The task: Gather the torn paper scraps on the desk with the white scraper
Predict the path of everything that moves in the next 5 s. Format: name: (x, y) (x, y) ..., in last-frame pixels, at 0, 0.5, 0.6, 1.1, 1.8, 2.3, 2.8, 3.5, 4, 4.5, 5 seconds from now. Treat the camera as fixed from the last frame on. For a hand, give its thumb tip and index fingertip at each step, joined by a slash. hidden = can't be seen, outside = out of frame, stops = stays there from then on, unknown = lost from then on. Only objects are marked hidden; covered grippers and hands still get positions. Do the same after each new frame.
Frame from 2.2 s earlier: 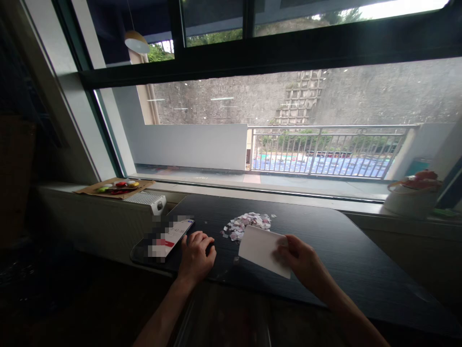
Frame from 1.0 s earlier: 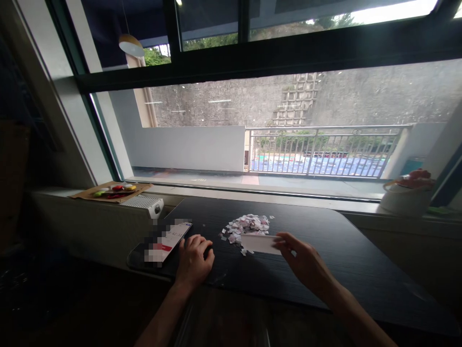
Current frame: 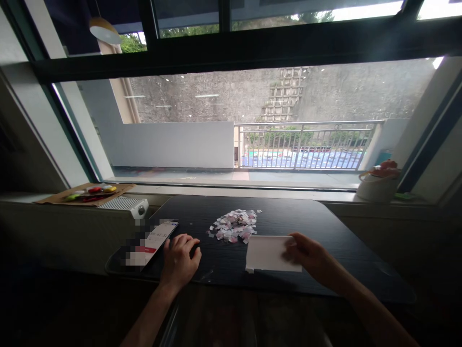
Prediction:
white plastic scraper: (272, 254) (280, 243) (279, 250) (295, 269) (263, 236) (263, 236) (260, 240) (264, 241) (267, 241) (263, 241) (260, 239)
right hand: (286, 246)/(286, 248) (289, 239)/(291, 240) (290, 244)/(293, 244) (305, 256)/(309, 259) (275, 234)/(274, 236) (273, 238)/(272, 237) (274, 239)/(271, 239) (278, 239)/(276, 239) (281, 238)/(277, 239) (274, 240)/(272, 241) (279, 238)/(272, 235)

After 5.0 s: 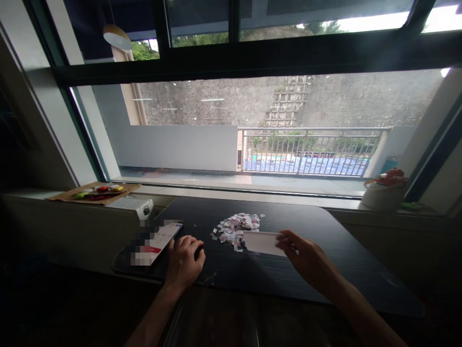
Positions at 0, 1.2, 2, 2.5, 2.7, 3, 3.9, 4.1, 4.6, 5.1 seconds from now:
white plastic scraper: (264, 243) (293, 260) (303, 271) (288, 268) (293, 275) (295, 250) (276, 255) (273, 258) (282, 262) (284, 262)
left hand: (201, 249)/(204, 245) (201, 249)/(203, 245) (200, 249)/(202, 244) (201, 248)/(202, 244) (201, 249)/(202, 245) (200, 249)/(202, 245) (201, 249)/(203, 247) (201, 249)/(204, 247) (199, 247)/(204, 246) (231, 273)/(241, 266)
right hand: (285, 243)/(277, 240) (304, 254)/(307, 254) (316, 265)/(318, 266) (297, 261)/(304, 262) (304, 268)/(310, 269) (308, 249)/(311, 251) (286, 255)/(287, 256) (287, 256)/(286, 256) (293, 263)/(293, 263) (298, 263)/(296, 262)

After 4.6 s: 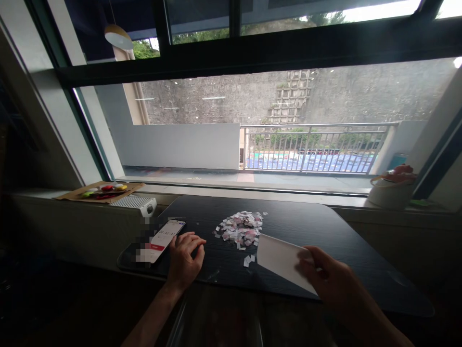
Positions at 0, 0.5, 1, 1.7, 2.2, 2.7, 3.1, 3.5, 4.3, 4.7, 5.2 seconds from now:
white plastic scraper: (284, 261) (287, 262) (293, 257) (296, 251) (294, 246) (292, 252) (292, 263) (297, 266) (303, 258) (304, 270) (276, 255)
left hand: (201, 246)/(206, 245) (233, 272)/(243, 265) (224, 269)/(234, 262) (232, 281)/(245, 270) (207, 253)/(211, 248) (208, 255)/(212, 250) stops
right hand: (296, 262)/(296, 262) (301, 262)/(298, 261) (306, 259)/(306, 258) (310, 254)/(308, 252) (308, 245)/(307, 247) (302, 246)/(305, 247) (300, 256)/(303, 256) (307, 256)/(310, 257) (314, 252)/(322, 255) (314, 264)/(318, 265) (289, 252)/(290, 254)

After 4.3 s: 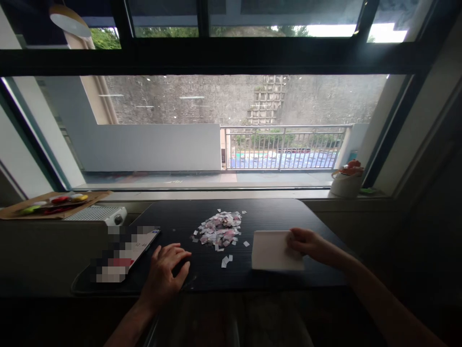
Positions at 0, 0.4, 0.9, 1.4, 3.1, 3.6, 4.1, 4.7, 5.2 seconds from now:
white plastic scraper: (277, 251) (279, 261) (253, 251) (250, 255) (258, 246) (256, 240) (254, 234) (250, 235) (238, 242)
right hand: (286, 243)/(294, 245) (286, 254)/(291, 254) (264, 246)/(266, 248) (262, 248)/(264, 253) (268, 247)/(267, 247) unknown

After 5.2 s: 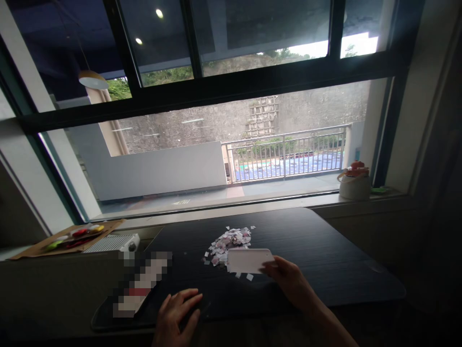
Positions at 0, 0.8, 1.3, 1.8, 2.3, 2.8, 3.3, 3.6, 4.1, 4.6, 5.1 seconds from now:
white plastic scraper: (250, 261) (259, 258) (261, 257) (265, 254) (268, 255) (268, 256) (285, 265) (286, 260) (286, 270) (288, 281) (291, 275)
left hand: (197, 312)/(201, 297) (197, 312)/(202, 298) (197, 313)/(200, 298) (218, 295)/(228, 281) (230, 288)/(239, 273) (196, 292)/(198, 284) (198, 296)/(198, 287) stops
right hand: (266, 265)/(262, 265) (271, 264)/(271, 269) (273, 263)/(273, 266) (277, 263)/(275, 265) (282, 263)/(279, 265) (285, 264)/(282, 266) (303, 269)/(297, 264) (303, 266)/(304, 269) (304, 276)/(301, 275) (311, 287)/(303, 284) (311, 281)/(307, 280)

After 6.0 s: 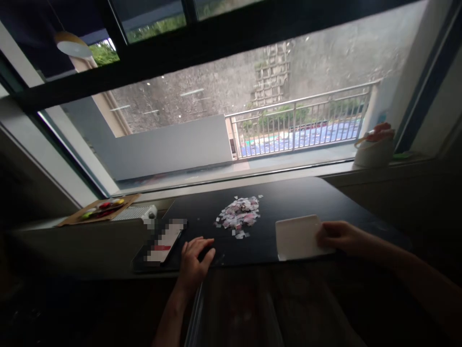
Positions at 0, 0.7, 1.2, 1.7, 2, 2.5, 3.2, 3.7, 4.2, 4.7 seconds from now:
white plastic scraper: (300, 238) (298, 238) (283, 245) (294, 230) (301, 238) (263, 222) (267, 223) (269, 232) (273, 233) (284, 231)
left hand: (210, 252)/(212, 245) (210, 252)/(212, 245) (211, 252)/(211, 245) (211, 252)/(212, 244) (211, 252)/(212, 244) (212, 253)/(213, 245) (213, 253)/(214, 245) (212, 254)/(214, 245) (212, 254)/(214, 245) (212, 273)/(217, 261)
right hand: (314, 244)/(315, 241) (315, 243)/(312, 241) (303, 248)/(302, 245) (303, 238)/(304, 235) (312, 244)/(311, 240) (275, 228)/(276, 228) (279, 228)/(278, 229) (282, 234)/(283, 238) (287, 234)/(289, 237) (296, 234)/(296, 232)

